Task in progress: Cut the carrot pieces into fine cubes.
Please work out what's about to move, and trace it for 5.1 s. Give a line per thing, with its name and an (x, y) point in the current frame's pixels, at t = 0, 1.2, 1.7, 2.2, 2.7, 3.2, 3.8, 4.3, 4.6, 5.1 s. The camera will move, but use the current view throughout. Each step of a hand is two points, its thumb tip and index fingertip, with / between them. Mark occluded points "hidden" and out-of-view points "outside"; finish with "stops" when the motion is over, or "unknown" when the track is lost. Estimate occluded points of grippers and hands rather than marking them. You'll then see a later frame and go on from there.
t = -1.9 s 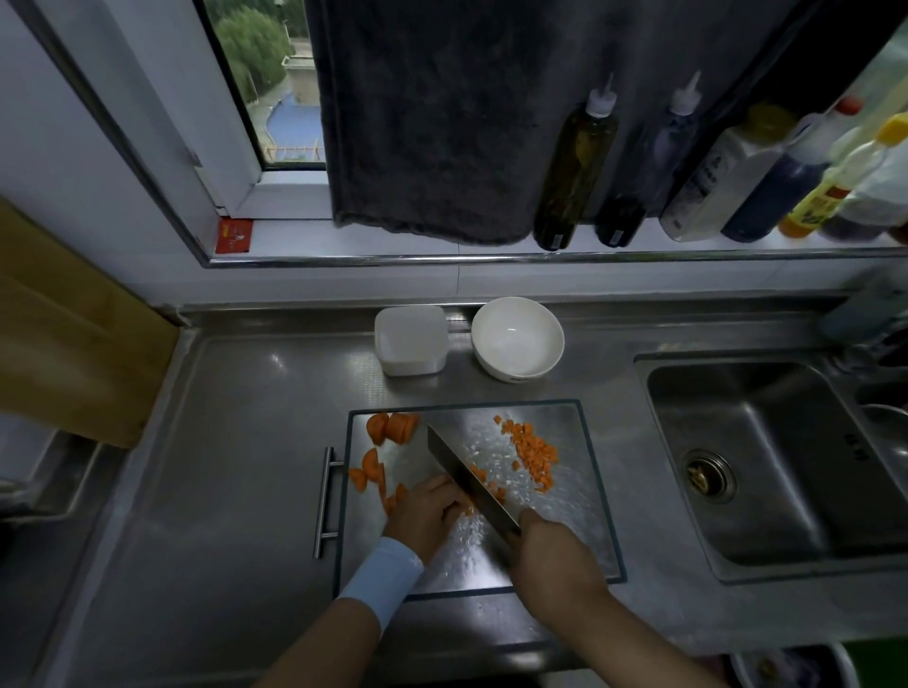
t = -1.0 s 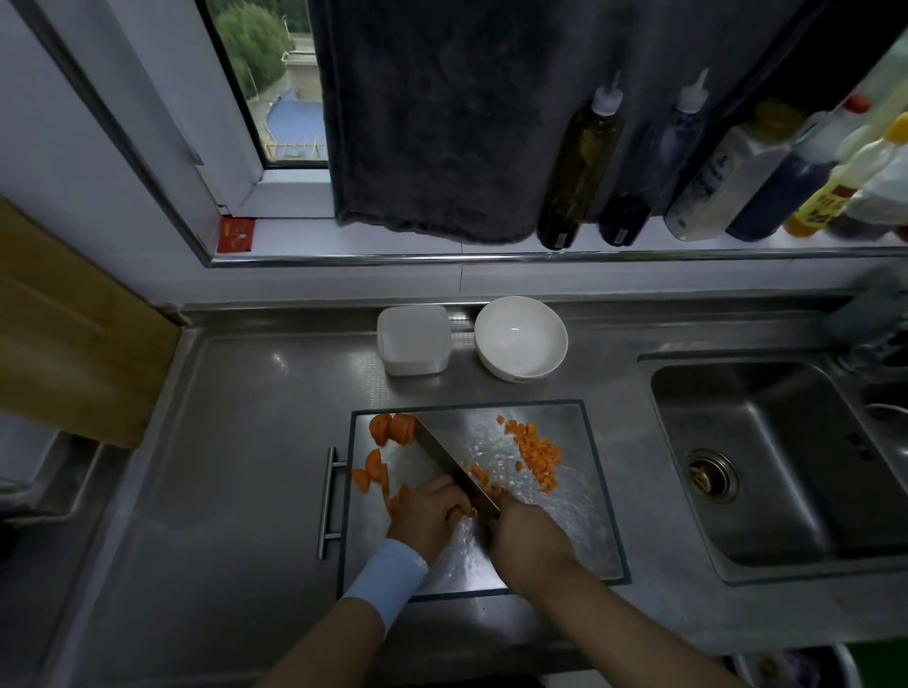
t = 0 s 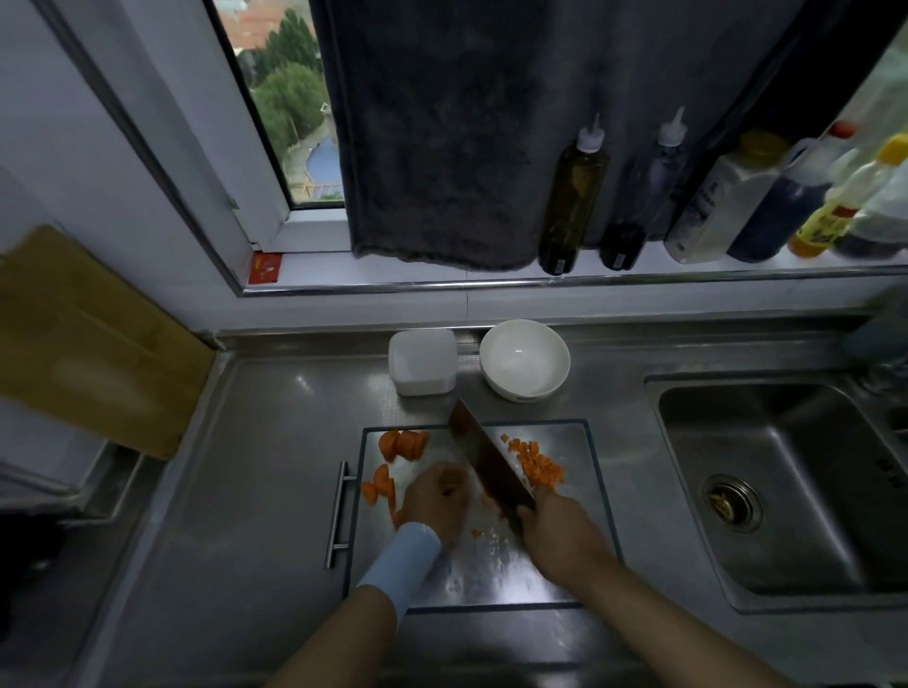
steel cleaver knife: (498, 474) (482, 499) (484, 498) (489, 496) (496, 497) (497, 497) (486, 492) (473, 497) (484, 521) (477, 509)
carrot slices cut into strips: (403, 515) (408, 522) (399, 533) (450, 515) (450, 519) (465, 525) (476, 512) (474, 509) (475, 517) (472, 519)
left hand: (461, 485)/(471, 481) (411, 540)/(419, 510) (397, 536)/(408, 524) (459, 520)/(460, 513) (431, 505)/(441, 507) (451, 523)/(469, 519) (472, 534)/(482, 528) (472, 522)/(478, 522) stops
right hand: (522, 502)/(523, 507) (510, 527)/(512, 533) (503, 528)/(509, 538) (505, 524)/(510, 535) (512, 521)/(519, 531) (516, 519)/(521, 527) (508, 517)/(512, 528) (514, 533)/(511, 525) (522, 562)/(511, 534) (519, 556)/(511, 534)

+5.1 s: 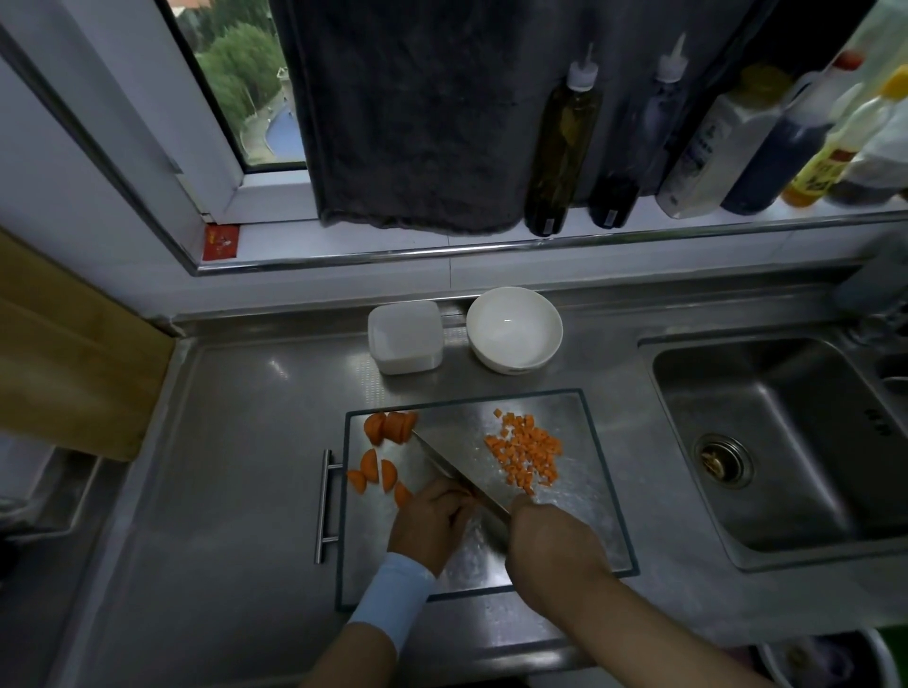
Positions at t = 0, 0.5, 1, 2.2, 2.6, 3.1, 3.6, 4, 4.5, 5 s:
steel cleaver knife: (475, 491) (474, 484) (461, 479) (513, 466) (528, 482) (537, 478) (522, 464) (497, 496) (509, 493) (521, 488)
carrot slices cut into strips: (470, 501) (468, 497) (466, 499) (486, 501) (486, 501) (486, 501) (477, 500) (454, 500) (454, 503) (442, 504)
left hand: (471, 508)/(475, 503) (465, 507)/(472, 506) (466, 508)/(474, 506) (424, 413)/(427, 408) (526, 442)/(525, 428) (475, 397)/(485, 386) (467, 502)/(480, 479) (460, 497)/(462, 501) (453, 499)/(447, 514) (453, 497)/(441, 519)
right hand: (523, 537)/(513, 515) (514, 530)/(509, 517) (492, 517)/(490, 516) (559, 491)/(550, 458) (589, 538)/(574, 488) (560, 485)/(559, 464) (548, 497)/(548, 496) (524, 535)/(530, 534) (534, 530)/(542, 537) (541, 532)/(550, 541)

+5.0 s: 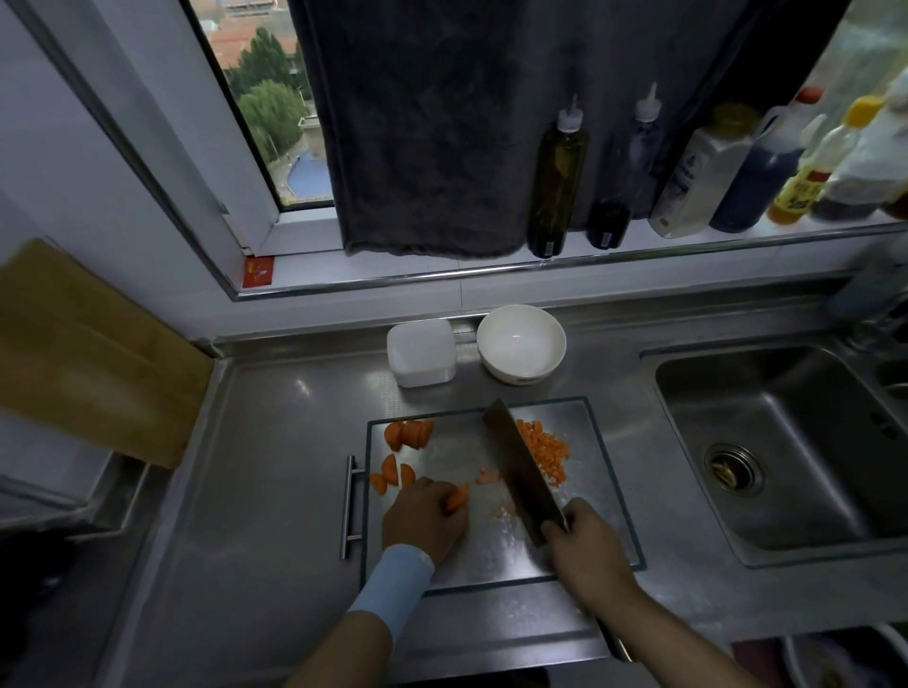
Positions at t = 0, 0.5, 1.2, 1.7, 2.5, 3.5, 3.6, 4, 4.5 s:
steel cleaver knife: (529, 482) (539, 479) (533, 467) (518, 466) (502, 475) (506, 482) (509, 479) (523, 463) (509, 464)
carrot slices cut into strips: (457, 498) (495, 491) (486, 490) (484, 488) hidden hidden hidden hidden hidden
small stack of carrot slices: hidden hidden hidden hidden hidden (428, 501) (428, 501) (445, 506) (455, 499)
left hand: (467, 493)/(456, 515) (491, 488)/(488, 477) (474, 503)/(480, 500) (485, 485)/(492, 477) (473, 516)/(481, 507) (416, 489)/(422, 472) (401, 497)/(400, 482) (460, 517)/(458, 513) (433, 489)/(437, 488)
right hand: (549, 523)/(556, 530) (558, 516)/(566, 520) (552, 502)/(556, 500) (538, 499)/(542, 498) (518, 512)/(525, 516) (524, 505)/(530, 502) (528, 502)/(533, 498) (545, 484)/(551, 473) (535, 486)/(538, 482)

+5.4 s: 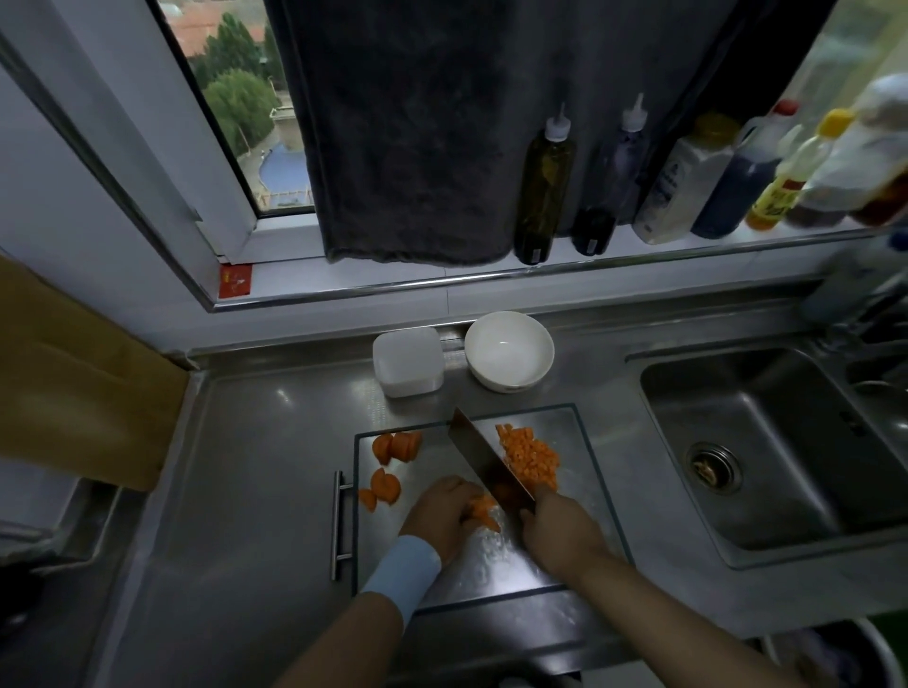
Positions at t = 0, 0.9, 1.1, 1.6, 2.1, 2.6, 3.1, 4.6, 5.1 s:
steel cleaver knife: (499, 479) (508, 478) (507, 477) (505, 478) (504, 480) (501, 484) (502, 484) (511, 508) (508, 504)
left hand: (482, 512)/(485, 496) (472, 580)/(482, 553) (480, 563)/(483, 550) (483, 522)/(484, 512) (495, 527)/(495, 516) (473, 533)/(473, 524) (481, 514)/(487, 503) (487, 527)/(497, 510) (504, 508)/(507, 496)
right hand: (525, 505)/(529, 500) (535, 503)/(538, 499) (534, 503)/(537, 499) (533, 504)/(537, 499) (531, 507)/(535, 500) (528, 510)/(531, 505) (530, 510)/(533, 503) (569, 547)/(548, 508) (546, 540)/(540, 531)

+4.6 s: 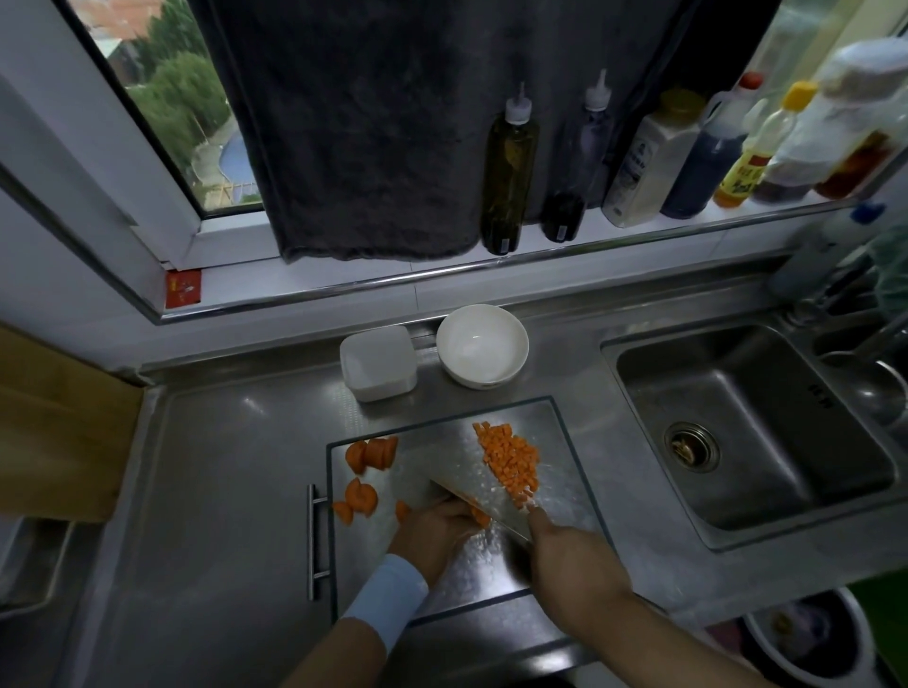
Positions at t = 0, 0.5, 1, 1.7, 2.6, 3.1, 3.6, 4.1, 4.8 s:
steel cleaver knife: (491, 514) (489, 507) (470, 502) (460, 490) (480, 509) (462, 495) (494, 521) (467, 508) (486, 520)
left hand: (469, 531)/(478, 513) (484, 513)/(487, 499) (469, 561)/(486, 534) (464, 559)/(481, 537) (457, 560)/(482, 529) (467, 564)/(486, 536) (466, 562)/(484, 533) (467, 538)/(476, 523) (467, 548)/(473, 533)
right hand: (551, 550)/(529, 510) (528, 542)/(522, 533) (503, 527)/(500, 520) (494, 527)/(494, 520) (517, 543)/(514, 536) (500, 531)/(501, 533) (542, 552)/(536, 551) (507, 542)/(505, 538) (529, 549)/(525, 547)

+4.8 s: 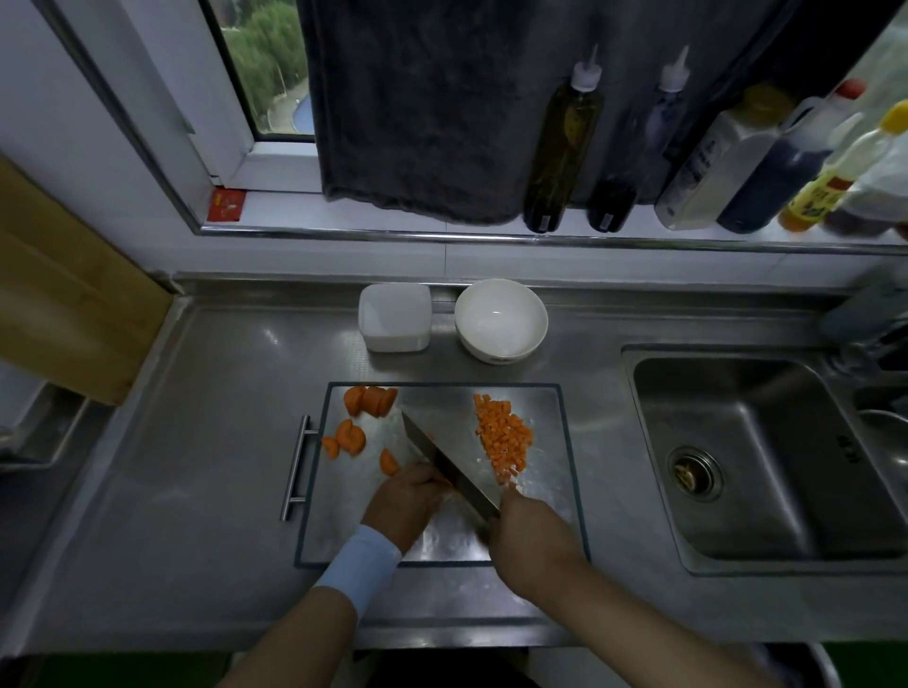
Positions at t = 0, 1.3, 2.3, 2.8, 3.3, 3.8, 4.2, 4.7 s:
steel cleaver knife: (464, 484) (483, 441) (501, 462) (523, 475) (528, 459) (517, 450) (511, 450) (513, 456)
left hand: (441, 509)/(450, 496) (462, 456)/(472, 454) (429, 426)/(445, 424) (515, 446)/(530, 428) (494, 412)/(502, 397) (463, 392)/(478, 392) (475, 413)/(488, 408) (423, 374)/(445, 362)
right hand: (500, 521)/(497, 518) (506, 473)/(512, 475) (527, 488)/(529, 453) (554, 488)/(542, 463) (561, 470)/(551, 448) (555, 461)/(542, 441) (544, 460)/(535, 437) (543, 470)/(544, 455)

